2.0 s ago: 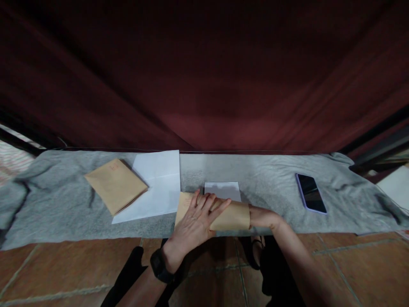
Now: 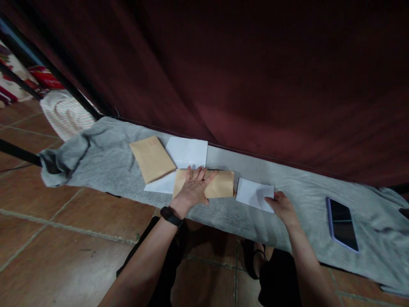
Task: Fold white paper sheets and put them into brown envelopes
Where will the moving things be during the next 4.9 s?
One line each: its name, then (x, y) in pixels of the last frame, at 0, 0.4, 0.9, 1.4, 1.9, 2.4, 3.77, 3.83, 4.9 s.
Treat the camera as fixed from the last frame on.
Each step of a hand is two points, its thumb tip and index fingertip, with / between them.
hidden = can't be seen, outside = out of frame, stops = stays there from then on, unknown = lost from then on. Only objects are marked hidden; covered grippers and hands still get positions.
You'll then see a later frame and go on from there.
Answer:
brown paper envelope: (204, 184) (204, 184) (203, 185) (203, 183) (203, 182) (203, 183) (206, 183) (207, 183) (220, 187)
small folded white paper: (255, 194) (254, 195) (255, 193) (255, 193) (255, 193) (254, 192) (254, 191) (255, 190) (248, 185)
left hand: (207, 203)/(215, 172) (208, 204)/(214, 172) (208, 204)/(214, 172) (205, 199)/(212, 172) (204, 198)/(212, 173) (205, 200)/(212, 173) (208, 198)/(217, 171) (209, 198)/(217, 171) (218, 201)/(231, 175)
right hand: (267, 198)/(269, 198) (248, 198)/(251, 187) (254, 198)/(262, 187) (246, 194)/(248, 183) (246, 193)/(251, 182) (260, 194)/(275, 186) (265, 192)/(261, 191) (265, 191)/(260, 190) (246, 188)/(241, 191)

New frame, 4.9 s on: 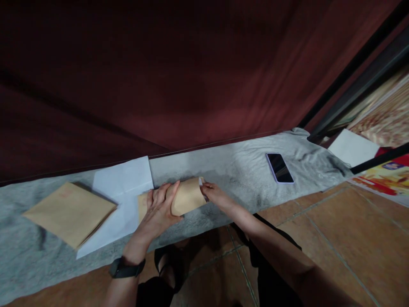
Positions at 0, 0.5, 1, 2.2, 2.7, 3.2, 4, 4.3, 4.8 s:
brown paper envelope: (173, 200) (185, 181) (181, 178) (194, 179) stops
left hand: (179, 214)/(178, 183) (182, 195)/(172, 178) (189, 186)/(187, 184) (190, 186)/(189, 182) (188, 190)/(186, 177) (201, 193)/(205, 183) (203, 214)/(207, 199) (203, 219)/(206, 201) (199, 219)/(192, 202)
right hand: (199, 186)/(196, 192) (205, 179)/(205, 186) (204, 184)/(202, 188) (217, 181)/(216, 185) (208, 205)/(202, 199) (210, 201)/(204, 199) (207, 194)/(204, 195) (194, 214)/(188, 200) (207, 209)/(205, 191)

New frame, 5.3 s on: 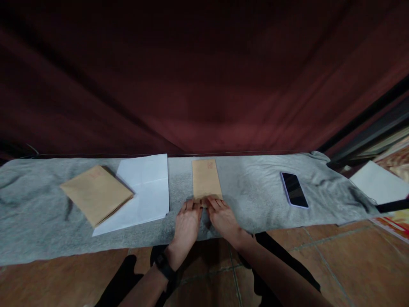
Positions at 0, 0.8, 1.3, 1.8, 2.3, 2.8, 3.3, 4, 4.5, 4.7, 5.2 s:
brown paper envelope: (206, 182) (221, 172) (205, 185) (207, 189) stops
left hand: (197, 210)/(200, 204) (206, 191)/(203, 185) (203, 205)/(200, 192) (196, 204)/(194, 193) (220, 197)/(220, 185) (215, 178)/(215, 168) (212, 191)/(216, 180) (221, 226)/(218, 208) (224, 235)/(222, 213) (223, 236)/(224, 212) unknown
right hand: (209, 211)/(205, 203) (229, 187)/(225, 187) (217, 204)/(212, 217) (208, 211)/(208, 195) (208, 213)/(208, 200) (207, 212)/(209, 196) (216, 206)/(215, 193) (215, 201)/(209, 192) (203, 201)/(197, 191) (202, 190)/(197, 181) (203, 178)/(204, 168)

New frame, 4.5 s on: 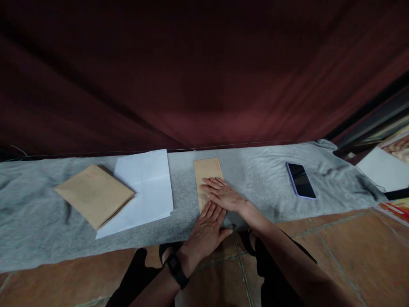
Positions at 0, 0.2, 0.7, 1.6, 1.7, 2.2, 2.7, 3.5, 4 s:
brown paper envelope: (210, 186) (210, 186) (211, 187) (210, 185) (211, 185) (211, 183) (225, 180) (246, 174) (246, 172)
right hand: (208, 197)/(201, 187) (206, 186)/(201, 177) (206, 173)/(206, 162) (215, 199)/(210, 187) (219, 195)/(215, 185) (229, 197)/(228, 194) unknown

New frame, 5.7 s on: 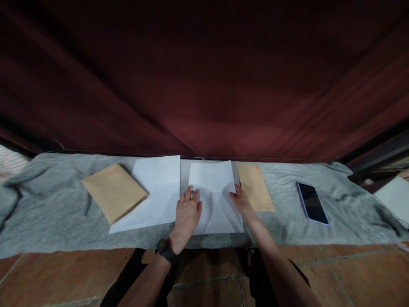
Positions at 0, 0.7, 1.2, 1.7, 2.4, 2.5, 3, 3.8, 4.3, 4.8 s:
left hand: (198, 203)/(197, 192) (208, 199)/(207, 190) (213, 194)/(207, 182) (229, 185)/(227, 175) (207, 201)/(207, 188) (208, 211)/(211, 196) (200, 219)/(193, 204) (199, 203)/(194, 190) stops
right hand: (230, 195)/(228, 188) (220, 201)/(220, 186) (215, 204)/(215, 190) (221, 201)/(225, 189) (218, 204)/(220, 190) (214, 210)/(214, 195) (223, 211)/(227, 196) (262, 198)/(268, 194) (277, 199)/(273, 194) (271, 199)/(266, 197)

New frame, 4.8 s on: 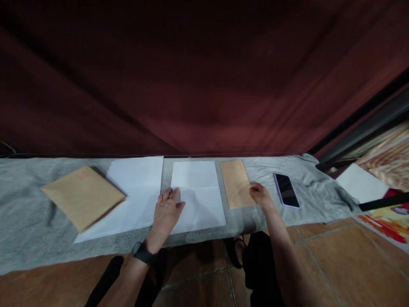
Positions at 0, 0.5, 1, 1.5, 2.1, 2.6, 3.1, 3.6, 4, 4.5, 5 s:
white paper sheet: (195, 194) (196, 194) (195, 194) (195, 196) (197, 196) (190, 204) (195, 201) (195, 195) (195, 192) (196, 191) (195, 196)
left hand: (181, 203)/(177, 191) (177, 201)/(170, 187) (171, 202)/(171, 186) (167, 241)/(185, 215) (174, 225)/(182, 225) (166, 225)/(174, 218) (173, 208)/(174, 215) (173, 196)/(172, 201) (173, 191)/(172, 194) (174, 188)/(171, 189) (172, 192)/(169, 193)
right hand: (251, 190)/(247, 189) (227, 189)/(224, 184) (202, 202)/(203, 190) (215, 207)/(210, 199) (220, 204)/(213, 199) (215, 219)/(217, 226) (215, 209)/(217, 214) (216, 197)/(217, 201) (215, 190)/(216, 194) (216, 189)/(217, 191) (217, 194)/(218, 194)

